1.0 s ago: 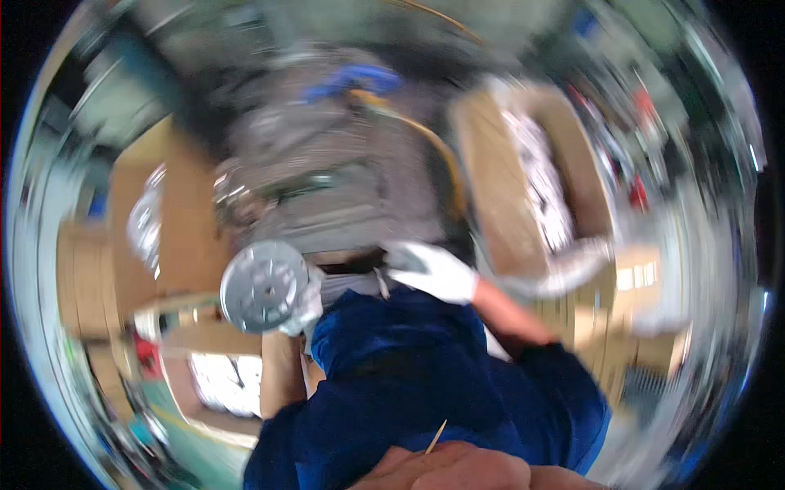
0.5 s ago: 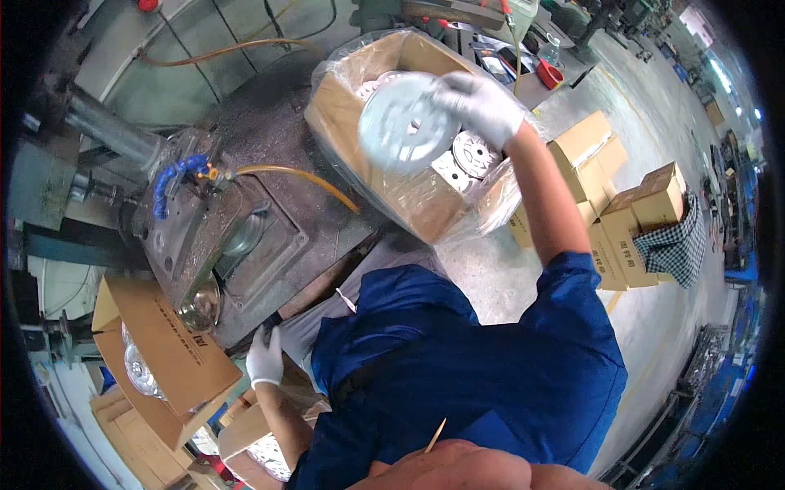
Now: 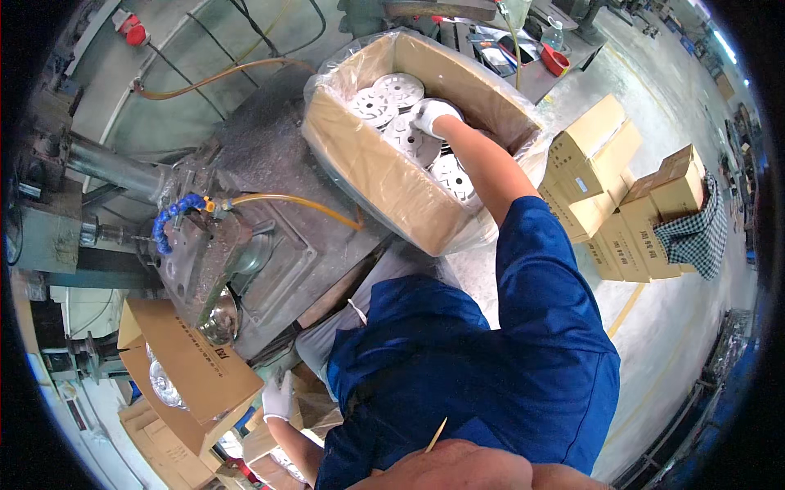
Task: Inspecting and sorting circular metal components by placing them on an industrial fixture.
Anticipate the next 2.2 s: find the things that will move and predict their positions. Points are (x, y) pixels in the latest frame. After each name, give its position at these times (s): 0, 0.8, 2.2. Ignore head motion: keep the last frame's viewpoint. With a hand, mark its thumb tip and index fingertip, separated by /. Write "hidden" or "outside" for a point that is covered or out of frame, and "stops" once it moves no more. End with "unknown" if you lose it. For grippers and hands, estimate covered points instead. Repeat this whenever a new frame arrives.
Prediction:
left hand: (288, 376)/(280, 373) (267, 439)/(263, 438) (257, 419)/(240, 407)
right hand: (412, 123)/(417, 119) (421, 105)/(422, 97) (279, 326)/(294, 345)

